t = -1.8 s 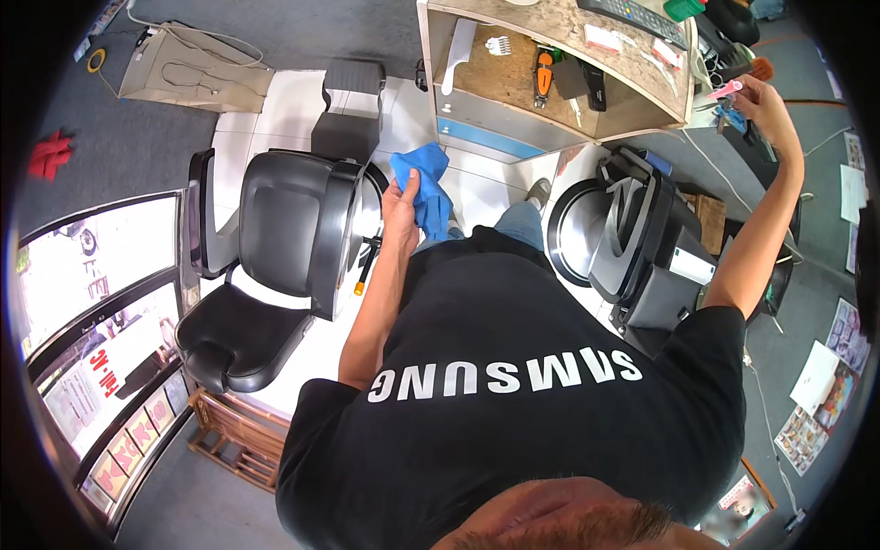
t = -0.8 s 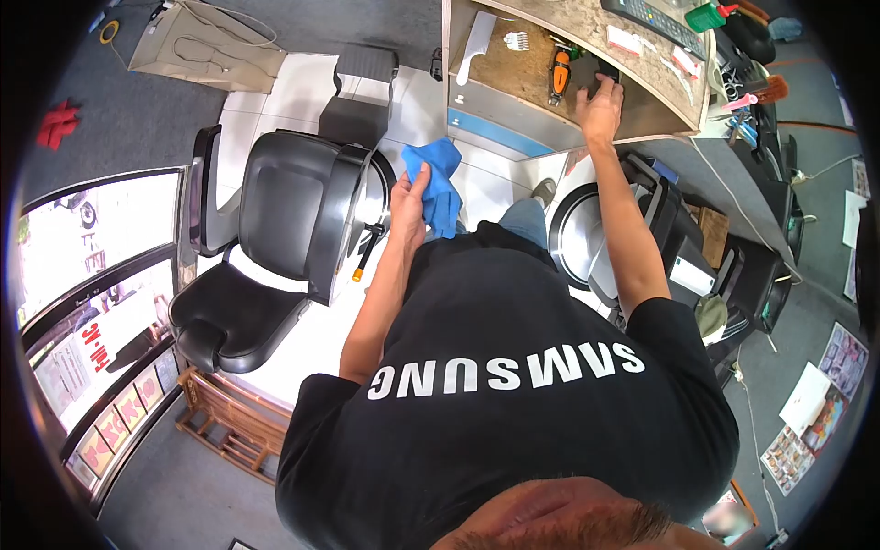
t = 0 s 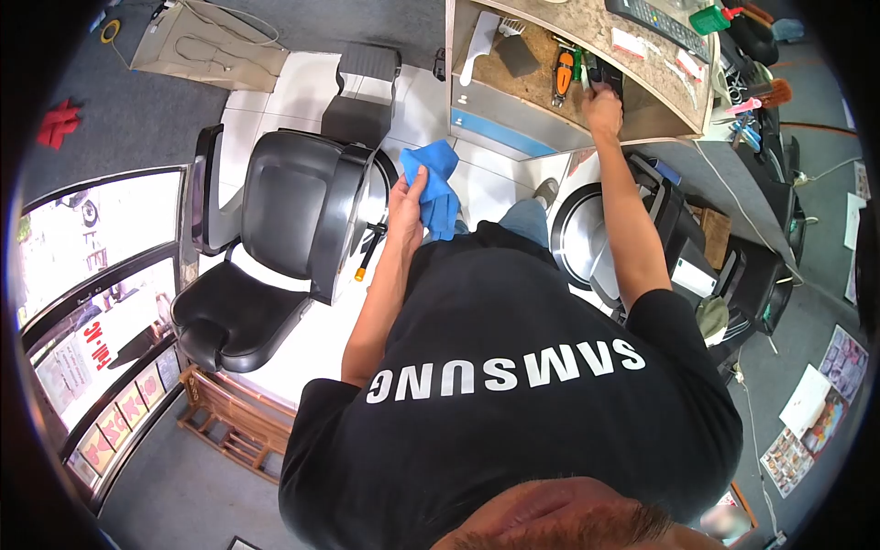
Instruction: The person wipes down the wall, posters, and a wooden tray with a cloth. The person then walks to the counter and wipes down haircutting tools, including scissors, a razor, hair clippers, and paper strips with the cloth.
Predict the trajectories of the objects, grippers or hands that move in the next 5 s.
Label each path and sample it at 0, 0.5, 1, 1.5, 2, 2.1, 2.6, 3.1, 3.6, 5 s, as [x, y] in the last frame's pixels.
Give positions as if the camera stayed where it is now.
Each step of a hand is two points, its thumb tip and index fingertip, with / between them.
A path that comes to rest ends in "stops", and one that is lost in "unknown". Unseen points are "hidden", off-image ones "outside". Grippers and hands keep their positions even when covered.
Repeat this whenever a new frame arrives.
blue cloth: [436, 184] [449, 178] [449, 157] [446, 175] [452, 171] [452, 161] [427, 170] [446, 171] [408, 180] [516, 162]
white straight razor: [586, 78] [593, 94] [463, 139] [463, 180] [456, 151] [453, 154] [460, 154] [450, 166] [460, 154] [731, 150]
left hand: [422, 167]/[431, 168] [422, 155]/[442, 153] [422, 150]/[451, 143] [436, 159]/[446, 166] [430, 155]/[447, 149] [442, 155]/[451, 150] [409, 153]/[425, 149] [436, 160]/[447, 160] [378, 163]/[399, 159] [455, 129]/[507, 125]
right hand: [585, 91]/[593, 90] [596, 108]/[600, 115] [479, 167]/[486, 164] [464, 193]/[473, 189] [468, 181]/[477, 178] [465, 186]/[474, 181] [468, 183]/[478, 182] [463, 194]/[472, 188] [472, 182]/[468, 190] [716, 175]/[711, 165]

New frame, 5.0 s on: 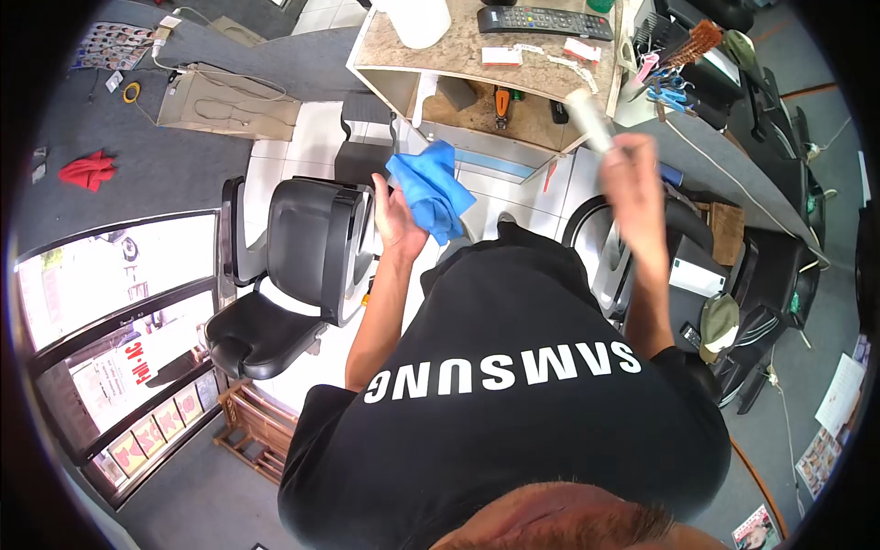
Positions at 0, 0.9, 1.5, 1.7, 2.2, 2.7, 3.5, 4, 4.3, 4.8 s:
blue cloth: [432, 190] [457, 221] [451, 228] [453, 236] [444, 232] [461, 202] [474, 197] [466, 197] [449, 187] [444, 180]
orange hair clipper: [502, 104] [502, 104] [502, 104] [500, 94] [499, 114] [497, 193] [494, 205] [492, 212] [484, 190] [483, 190]
left hand: [372, 175]/[424, 161] [412, 211]/[443, 198] [426, 219]/[437, 212] [421, 232]/[435, 225] [412, 238]/[430, 226] [434, 204]/[454, 195] [463, 182]/[469, 183] [439, 186]/[461, 193] [429, 184]/[448, 174] [420, 184]/[444, 173]
right hand: [612, 154]/[610, 145] [701, 34]/[700, 28] [494, 123]/[508, 108] [487, 109]/[513, 87] [496, 127]/[507, 114] [497, 214]/[500, 179] [489, 230]/[484, 198] [483, 220]/[484, 189] [488, 211]/[490, 177] [481, 213]/[487, 178]

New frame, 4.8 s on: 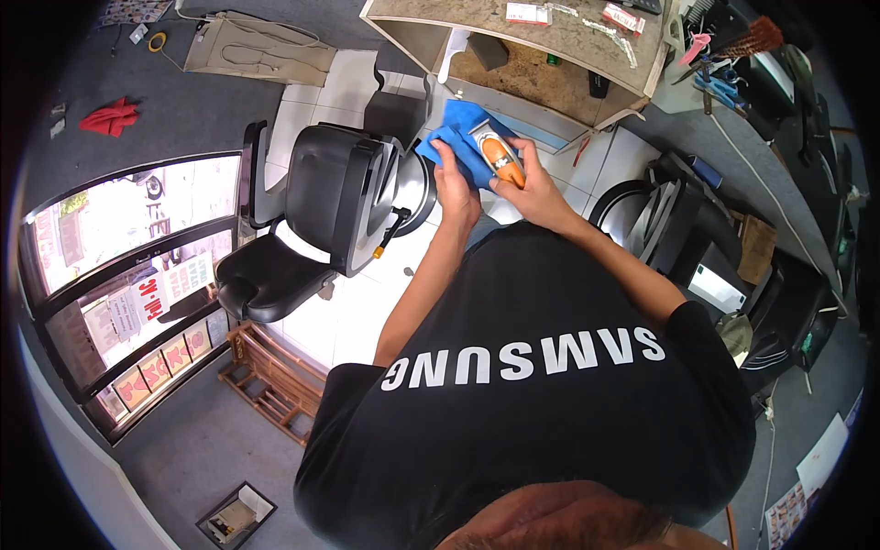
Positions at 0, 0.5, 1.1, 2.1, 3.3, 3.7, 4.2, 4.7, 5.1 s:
blue cloth: [459, 140] [484, 155] [469, 160] [465, 159] [466, 150] [479, 155] [456, 171] [437, 158] [409, 151]
orange hair clipper: [499, 157] [500, 152] [509, 138] [501, 148] [505, 164] [510, 153] [486, 163] [438, 140] [386, 121]
left hand: [431, 143]/[461, 133] [473, 150]/[487, 140] [456, 147]/[466, 134] [426, 148]/[455, 131] [464, 138]/[475, 149] [478, 140]/[486, 144] [427, 147]/[442, 153] [425, 139]/[437, 139] [383, 122]/[399, 120]
right hand: [494, 180]/[505, 144] [499, 170]/[507, 134] [507, 159]/[519, 123] [502, 163]/[501, 153] [497, 175]/[514, 184] [503, 170]/[519, 163] [488, 173]/[500, 173] [455, 168]/[463, 142] [425, 124]/[425, 136]

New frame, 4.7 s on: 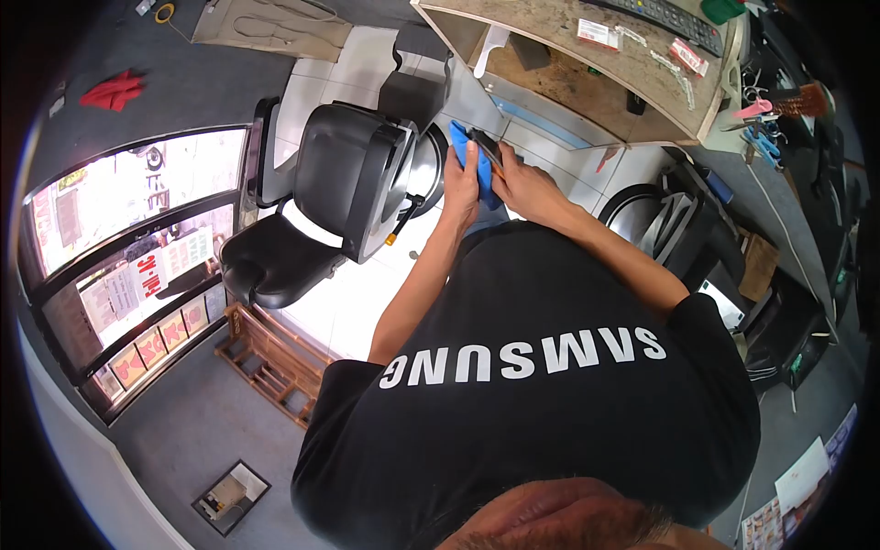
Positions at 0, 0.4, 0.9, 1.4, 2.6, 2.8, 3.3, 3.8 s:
blue cloth: [474, 161] [443, 149] [443, 155] [448, 130] [488, 154] [489, 151] [503, 153] [509, 155]
orange hair clipper: [488, 151] [464, 136] [433, 125] [424, 111] [390, 73] outside outside outside
left hand: [464, 141]/[474, 141] [417, 116]/[433, 114] [428, 110]/[449, 111] [407, 93]/[441, 85] [369, 60]/[399, 59] outside outside outside
right hand: [493, 175]/[502, 148] [468, 127]/[464, 138] [452, 115]/[455, 119] [450, 130]/[460, 111] [489, 140]/[495, 133] [487, 141]/[496, 131] [506, 141]/[514, 139] [512, 144]/[520, 145]

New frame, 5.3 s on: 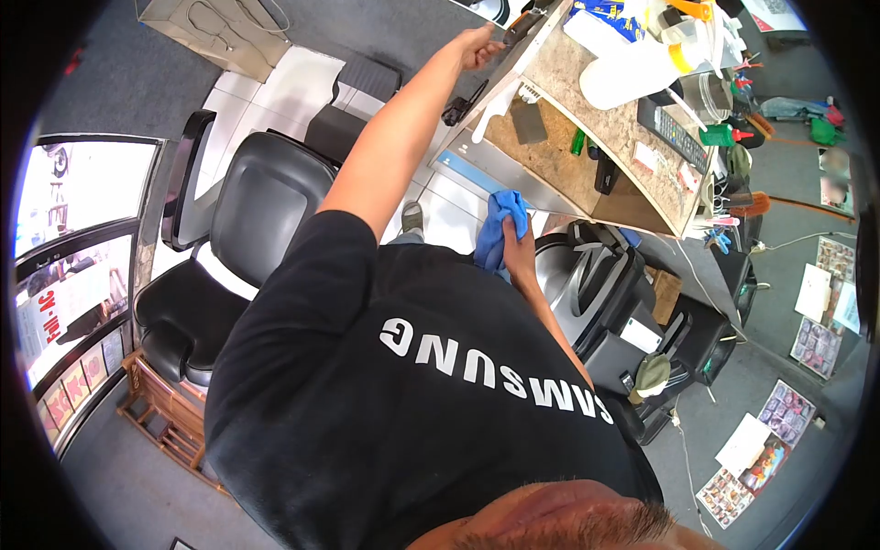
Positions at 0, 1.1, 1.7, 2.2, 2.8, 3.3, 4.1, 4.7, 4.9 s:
blue cloth: [500, 227] [447, 198] [451, 202] [462, 198] [465, 181] [408, 179] [434, 183] [424, 211] [406, 189]
black and silver hair clipper: [594, 148] hidden hidden hidden [493, 182] [477, 202] [454, 194] [448, 217] [448, 204]
left hand: [491, 21]/[500, 46] [443, 184]/[450, 188] [450, 190]/[456, 196] [453, 180]/[462, 185] [451, 160]/[475, 167] [390, 163]/[409, 166] [435, 170]/[436, 164] [437, 167]/[429, 185] [382, 144]/[414, 160]
right hand: [509, 216]/[510, 211] [588, 131]/[598, 127] [580, 117]/[595, 102] [587, 128]/[597, 121] [489, 198]/[505, 169] [470, 208]/[478, 189] [443, 210]/[451, 176] [442, 235]/[448, 202] [444, 225]/[450, 194]

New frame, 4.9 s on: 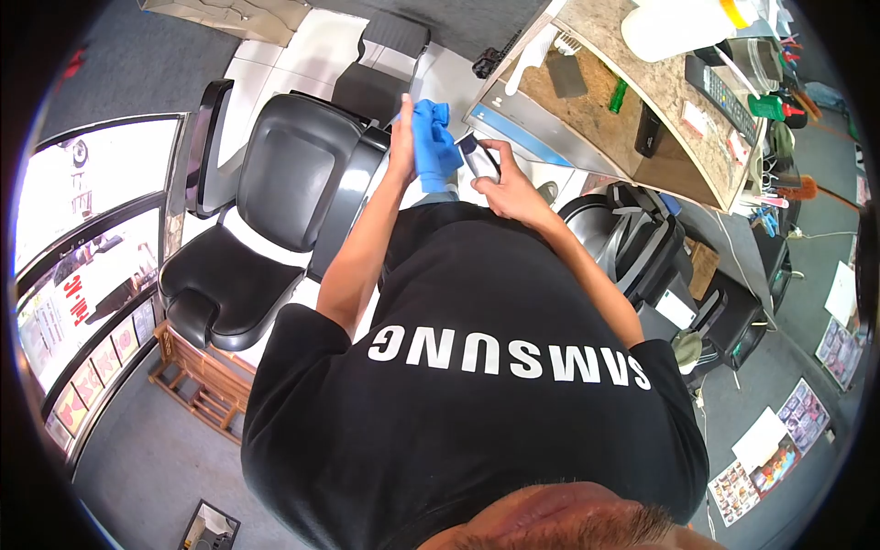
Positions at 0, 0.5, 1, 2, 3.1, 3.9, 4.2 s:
blue cloth: [435, 143] [462, 133] [439, 139] [447, 137] [444, 138] [463, 158] [470, 151]
black and silver hair clipper: [478, 158] [480, 154] [483, 148] [480, 140] [590, 137] [630, 108] [625, 112]
left hand: [406, 97]/[442, 113] [456, 114]/[472, 130] [393, 110]/[443, 110] [406, 116]/[445, 117] [401, 109]/[435, 113] [431, 126]/[462, 139] [422, 119]/[463, 122]
right hand: [476, 181]/[482, 148] [466, 174]/[483, 136] [475, 157]/[477, 148] [470, 149]/[479, 161] [577, 136]/[588, 147] [613, 109]/[640, 117] [560, 86]/[579, 74]

